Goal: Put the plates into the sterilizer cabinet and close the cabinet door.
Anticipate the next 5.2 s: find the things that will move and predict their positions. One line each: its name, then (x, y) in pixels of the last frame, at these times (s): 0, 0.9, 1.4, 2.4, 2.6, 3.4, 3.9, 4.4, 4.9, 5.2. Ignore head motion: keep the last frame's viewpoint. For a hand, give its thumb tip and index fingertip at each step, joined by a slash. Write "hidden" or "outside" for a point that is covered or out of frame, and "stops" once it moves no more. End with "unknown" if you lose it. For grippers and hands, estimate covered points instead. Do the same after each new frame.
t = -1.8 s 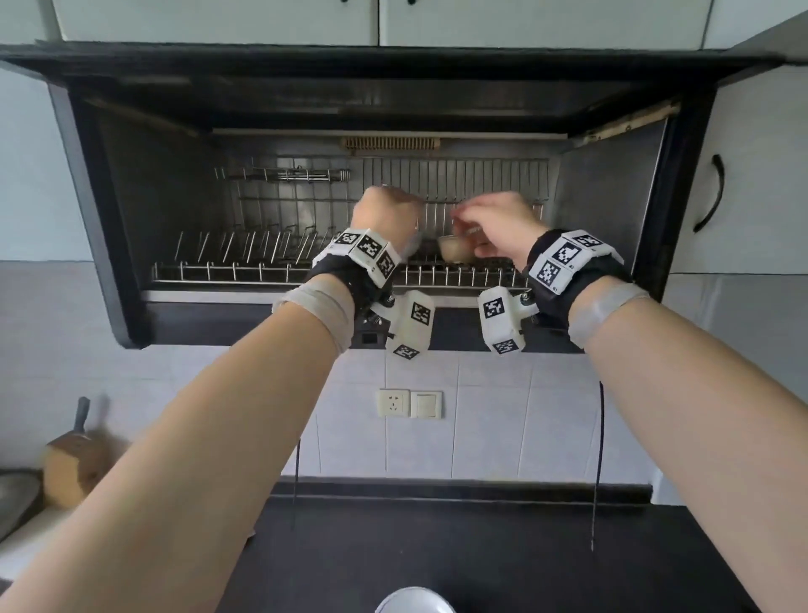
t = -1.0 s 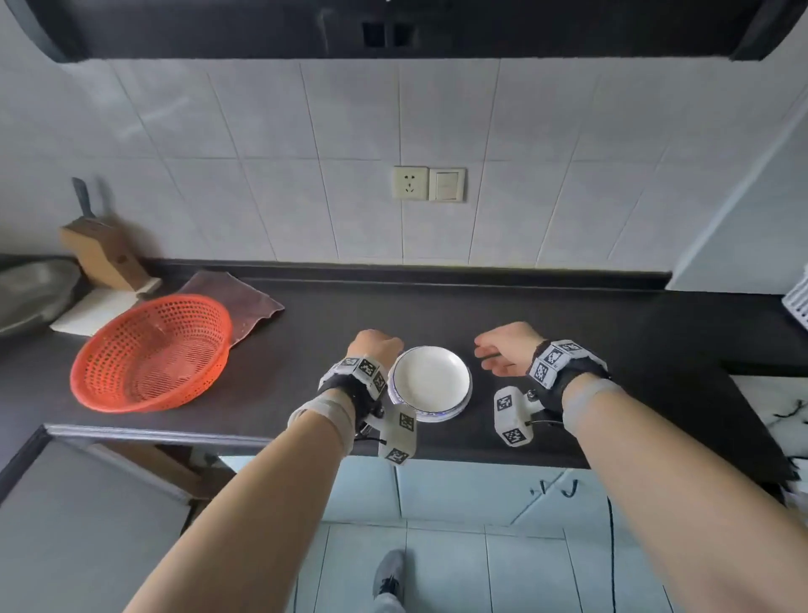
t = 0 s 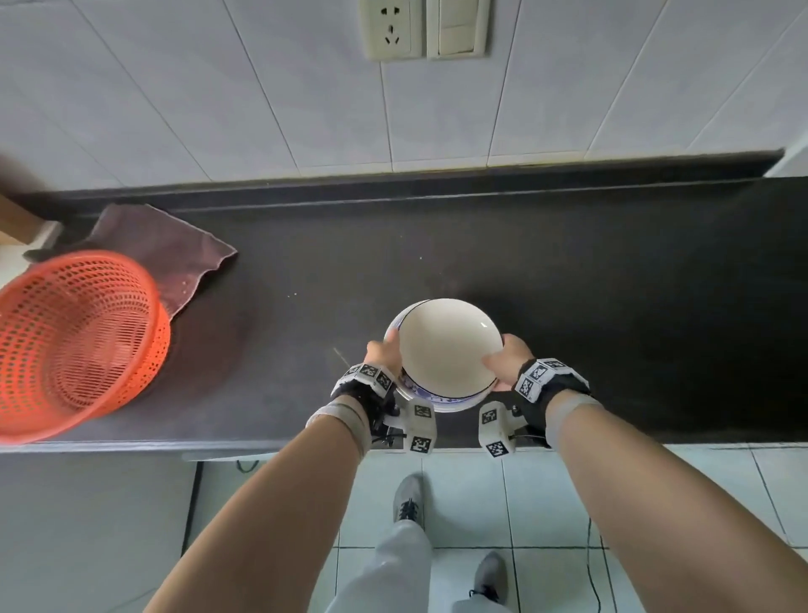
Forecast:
blue-patterned plate: (438, 394) outside hidden hidden hidden hidden hidden hidden hidden hidden
left hand: (399, 327)/(397, 355) outside unknown
right hand: (490, 364)/(487, 351) (245, 118)/(237, 117) unknown

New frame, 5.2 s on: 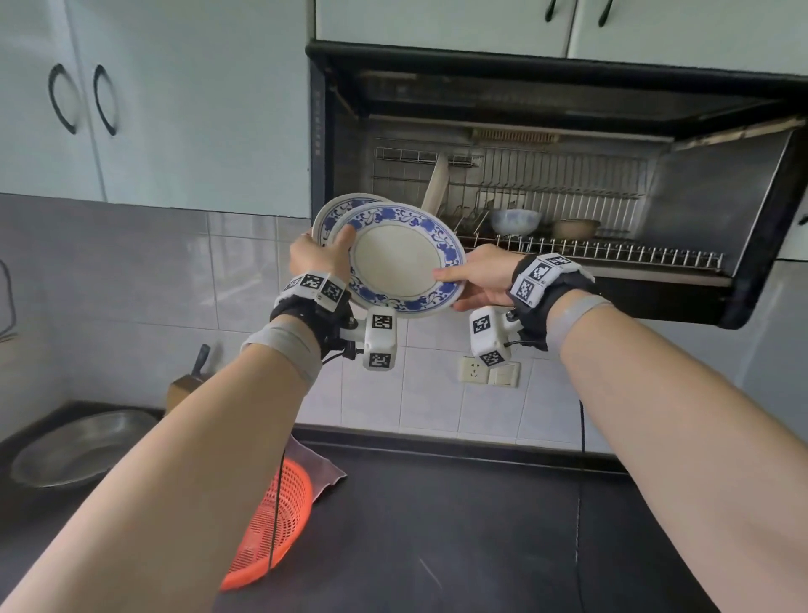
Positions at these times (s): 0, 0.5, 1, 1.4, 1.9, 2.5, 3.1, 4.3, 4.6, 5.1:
blue-patterned plate: (396, 258) (496, 210) (499, 173) (476, 173) (467, 189) (458, 179) stops
blue-patterned plate: (341, 216) (392, 255) (393, 259) (394, 262) (387, 273) (407, 247) (428, 190) (426, 188) (415, 212) (418, 209)
left hand: (354, 222)/(340, 234) (356, 225)/(352, 239) (363, 221)/(362, 235) (361, 212)/(364, 223) (359, 220)/(360, 236) (371, 220)/(373, 233) (340, 237)/(332, 243) (325, 198)/(315, 207) (324, 197)/(307, 202) (319, 212)/(305, 205)
right hand: (433, 277)/(439, 278) (524, 217)/(522, 213) (510, 169)/(531, 164) (509, 154)/(488, 169) (470, 181)/(490, 181) (450, 242)/(457, 255) (454, 185)/(451, 195) (422, 152)/(430, 160) (407, 171)/(412, 175) (401, 181)/(427, 171)

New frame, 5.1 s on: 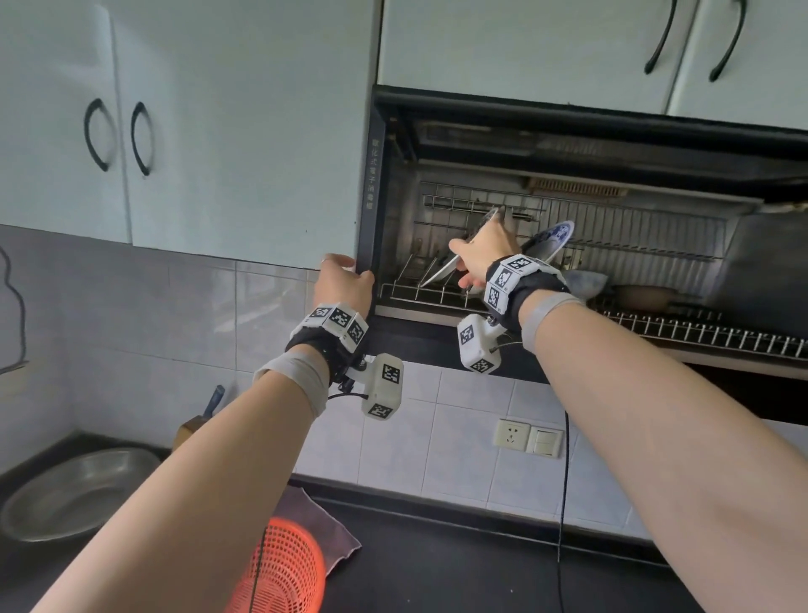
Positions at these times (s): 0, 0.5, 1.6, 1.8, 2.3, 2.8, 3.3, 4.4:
blue-patterned plate: (457, 254) (491, 240) (491, 240) (491, 240) (491, 240) (491, 240) (491, 240) hidden
black sterilizer cabinet door: (593, 130) (593, 130) (649, 146) (658, 140) (700, 126) (760, 89) outside (612, 273)
left hand: (364, 271)/(349, 262) (423, 252)/(422, 247) (555, 99)/(587, 132) (565, 82)/(593, 119) (613, 57)/(639, 106) outside/(738, 9) outside (518, 396)/(520, 411)
right hand: (458, 239)/(487, 228) (533, 228)/(549, 212) (794, 124)/(741, 154) outside/(765, 143) outside outside outside (677, 421)/(642, 443)

